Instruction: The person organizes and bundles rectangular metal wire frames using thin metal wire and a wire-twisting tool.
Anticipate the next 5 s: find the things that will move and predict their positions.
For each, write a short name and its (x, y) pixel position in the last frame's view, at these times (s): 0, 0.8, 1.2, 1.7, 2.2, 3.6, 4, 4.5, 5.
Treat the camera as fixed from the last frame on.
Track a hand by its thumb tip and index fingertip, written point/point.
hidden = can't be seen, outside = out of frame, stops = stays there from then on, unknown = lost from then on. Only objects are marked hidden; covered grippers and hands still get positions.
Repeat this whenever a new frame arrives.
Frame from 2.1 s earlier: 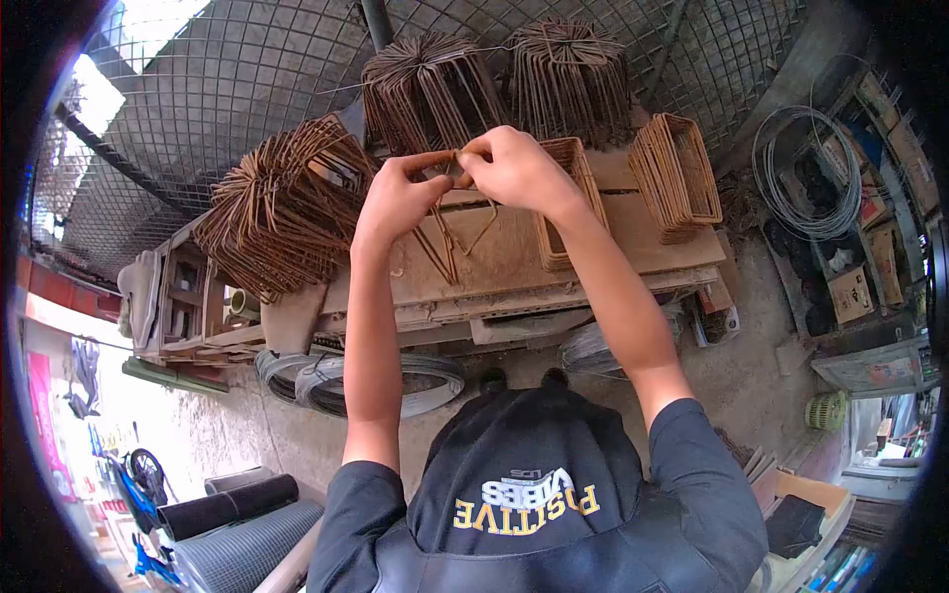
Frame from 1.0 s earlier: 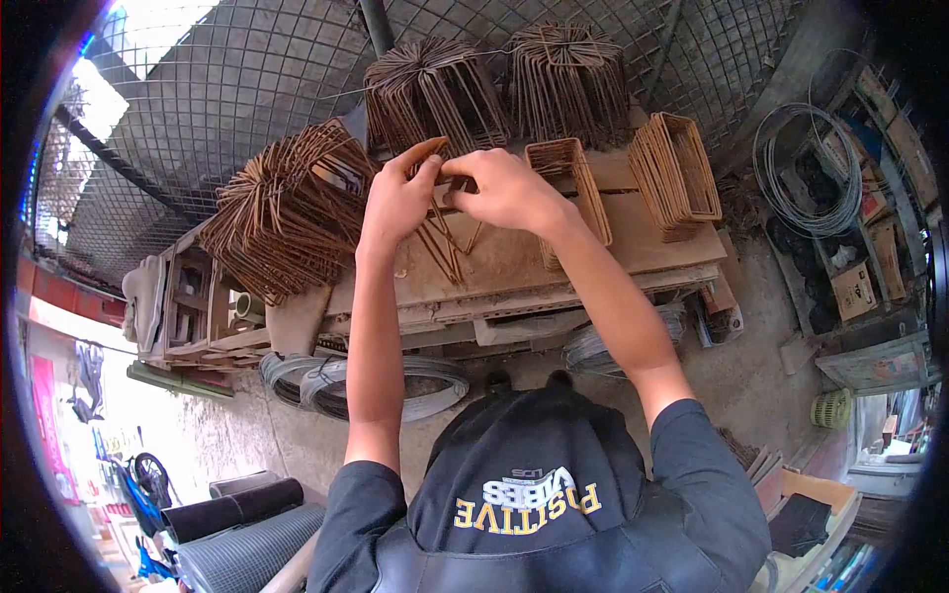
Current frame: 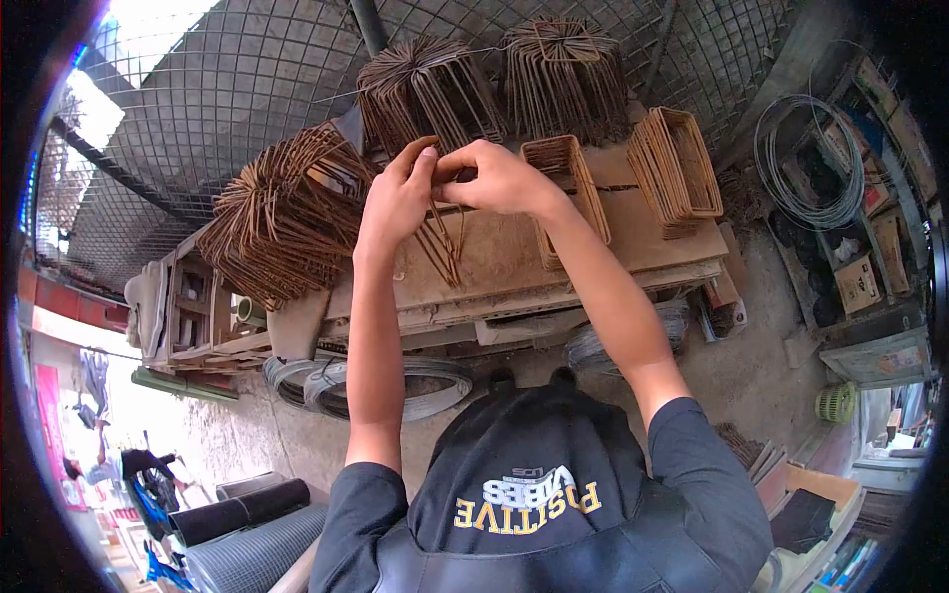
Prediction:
rusty rectangular wire frame: (566, 193) (566, 193) (566, 193) (566, 193) (565, 197) (522, 180) (454, 213) (438, 215) (442, 219)
left hand: (426, 150)/(429, 142) (417, 158)/(420, 159) (419, 163)/(424, 159) (416, 164)/(422, 165) (408, 167)/(413, 173) (402, 174)/(407, 176) (402, 155)/(407, 171) (394, 144)/(408, 169) (407, 140)/(412, 176)
right hand: (439, 198)/(431, 181) (427, 209)/(422, 190) (440, 199)/(434, 183) (459, 194)/(456, 177) (604, 201)/(609, 193) (535, 144)/(545, 141) (426, 170)/(448, 169) (423, 178)/(429, 195) (433, 219)/(436, 211)

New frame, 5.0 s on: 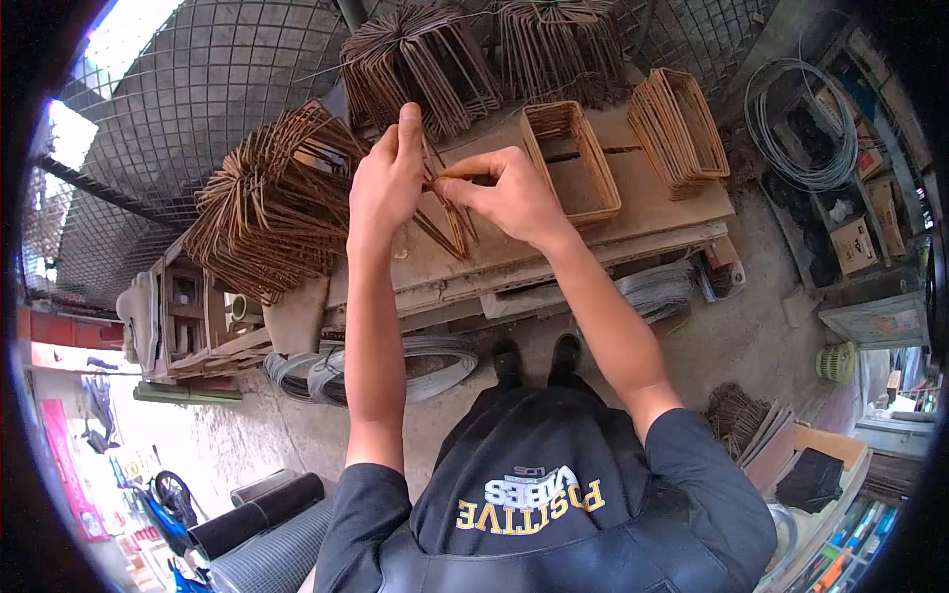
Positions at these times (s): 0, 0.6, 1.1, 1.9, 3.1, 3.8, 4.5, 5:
bunch of rusty rectangular wire frames: (439, 205) (425, 200) (421, 195) (425, 184) (424, 178) (436, 178) (424, 181) (437, 181)
left hand: (409, 105)/(411, 145) (394, 126)/(407, 143) (398, 139)/(415, 145) (399, 124)/(422, 122) (395, 131)/(423, 130) (402, 130)/(429, 125) (405, 131)/(427, 132) (415, 126)/(431, 138)
right hand: (441, 189)/(442, 181) (418, 206)/(419, 193) (425, 205)/(421, 186) (419, 204)/(421, 180) (420, 209)/(421, 182) (422, 213)/(425, 184) (415, 215)/(416, 196) (431, 212)/(434, 199)

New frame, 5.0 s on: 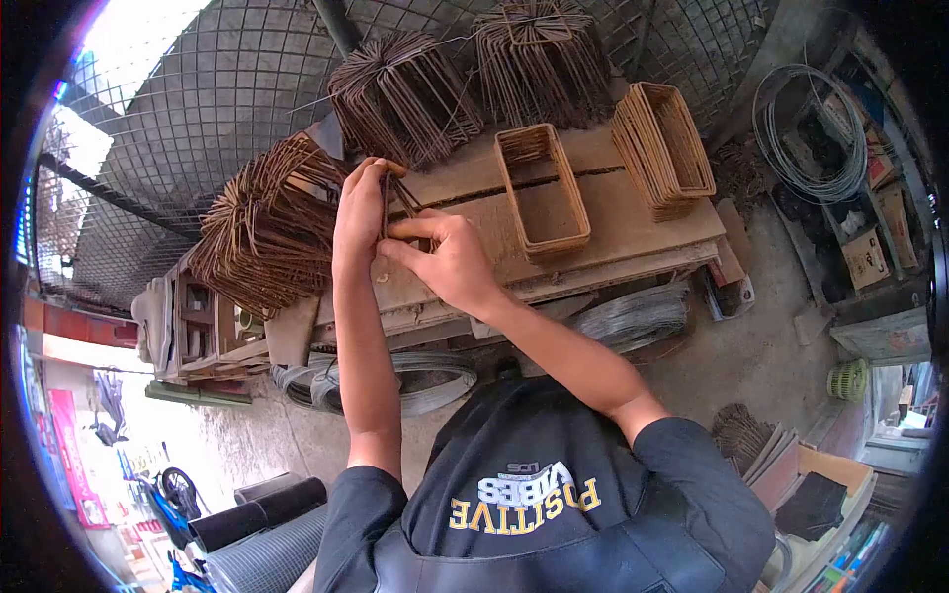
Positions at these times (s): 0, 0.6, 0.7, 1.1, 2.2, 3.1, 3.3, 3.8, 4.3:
bunch of rusty rectangular wire frames: (397, 215) (399, 218) (399, 217) (396, 216) (402, 238) (400, 240) (405, 242) (408, 239) (413, 236)
rusty rectangular wire frame: (543, 187) (543, 187) (543, 187) (543, 187) (542, 187) (531, 138) (461, 192) (437, 214) (441, 212)
left hand: (380, 163)/(397, 172) (378, 165)/(399, 174) (380, 163)/(398, 173) (387, 166)/(395, 173) (385, 190)/(370, 192) (397, 187)/(380, 188) (404, 185)/(385, 179) (411, 179)/(393, 184) (414, 175)/(401, 180)
right hand: (386, 247)/(392, 234) (388, 251)/(393, 236) (386, 250)/(391, 236) (384, 254)/(389, 230) (583, 202)/(589, 200) (558, 124)/(561, 123) (481, 146)/(486, 141) (416, 181)/(416, 157) (428, 227)/(431, 207)

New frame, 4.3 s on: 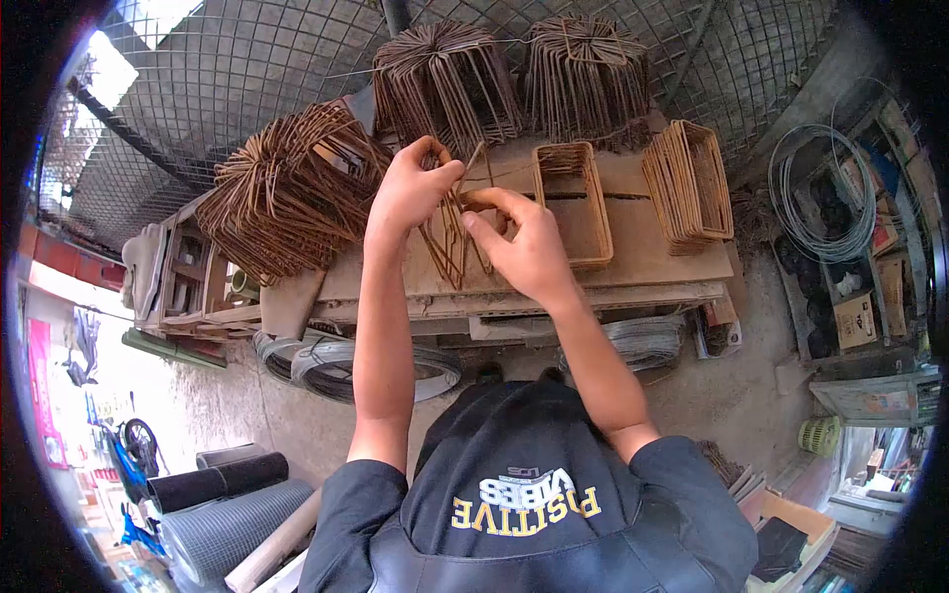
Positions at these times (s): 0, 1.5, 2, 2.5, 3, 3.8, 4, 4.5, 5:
bunch of rusty rectangular wire frames: (443, 227) (426, 208) (428, 207) (444, 220) (434, 223) (427, 223) (431, 220) (441, 226) (451, 221)
rusty rectangular wire frame: (572, 203) (572, 203) (572, 203) (572, 203) (573, 203) (591, 208) (619, 183) (534, 205) (491, 206)
left hand: (458, 166)/(441, 168) (413, 146)/(441, 161) (425, 147)/(436, 161) (437, 152)/(439, 165) (422, 174)/(408, 176) (425, 176)/(415, 174) (430, 177)/(420, 173) (451, 172)/(439, 169) (454, 139)/(447, 148)
right hand: (468, 220)/(472, 201) (415, 238)/(417, 214) (420, 240)/(422, 222) (529, 243)/(527, 225) (599, 240)/(614, 228) (635, 220)/(639, 218) (663, 207)/(667, 204) (533, 161)/(543, 154) (461, 146)/(467, 125)

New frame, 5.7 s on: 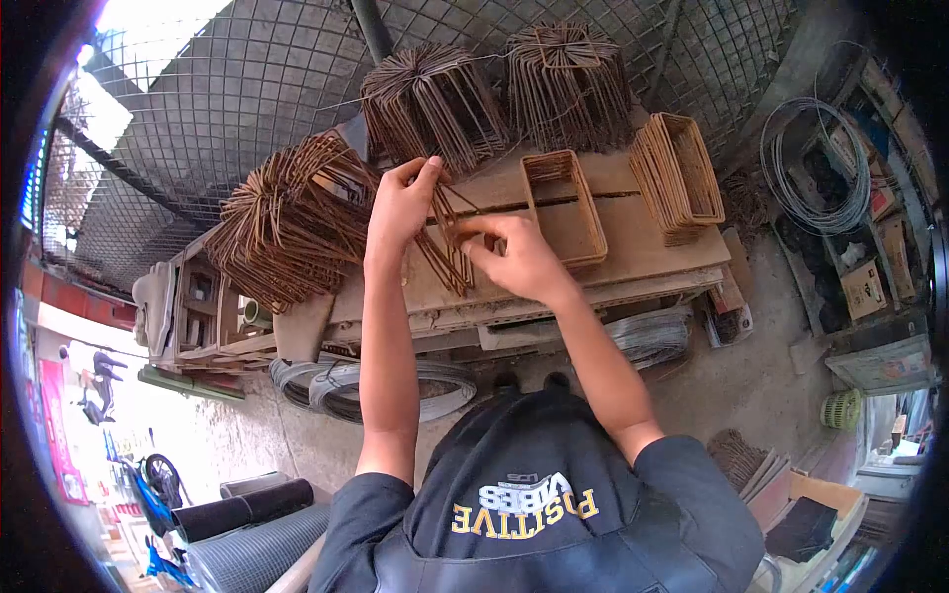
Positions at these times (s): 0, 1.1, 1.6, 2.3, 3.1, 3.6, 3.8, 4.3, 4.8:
left hand: (437, 158)/(441, 182) (414, 170)/(430, 182) (421, 168)/(434, 181) (426, 167)/(436, 184) (421, 168)/(432, 182) (425, 168)/(435, 180) (421, 170)/(430, 184) (415, 171)/(422, 184) (406, 178)/(413, 188)
right hand: (470, 247)/(461, 229) (422, 249)/(426, 233) (429, 249)/(431, 234) (477, 287)/(475, 276) (486, 275)/(478, 263) (483, 265)/(475, 255) (486, 267)/(482, 254) (595, 235)/(609, 230) (607, 214)/(613, 208)

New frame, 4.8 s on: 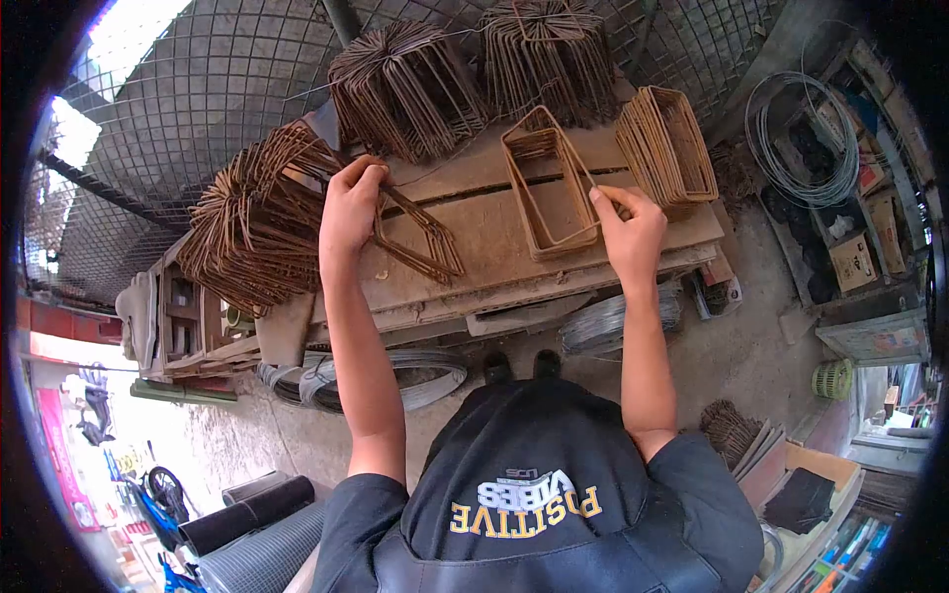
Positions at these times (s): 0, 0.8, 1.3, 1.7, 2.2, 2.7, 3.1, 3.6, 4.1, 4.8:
rusty rectangular wire frame: (552, 175) (490, 162) (462, 203) (451, 205) (433, 213) hidden hidden hidden hidden hidden
left hand: (379, 166)/(387, 177) (391, 163)/(395, 174) (396, 158)/(402, 170) (394, 158)/(399, 168) (397, 151)/(397, 153) (404, 144)/(413, 163) (398, 145)/(410, 166) stops
right hand: (597, 194)/(604, 187) (518, 133)/(523, 129) (420, 150)/(438, 148) (447, 190)/(444, 178) (435, 216)/(426, 202) (435, 235)/(426, 219) (428, 243)/(421, 220) (457, 243)/(445, 217) (592, 224)/(604, 223) (605, 199)/(600, 203)

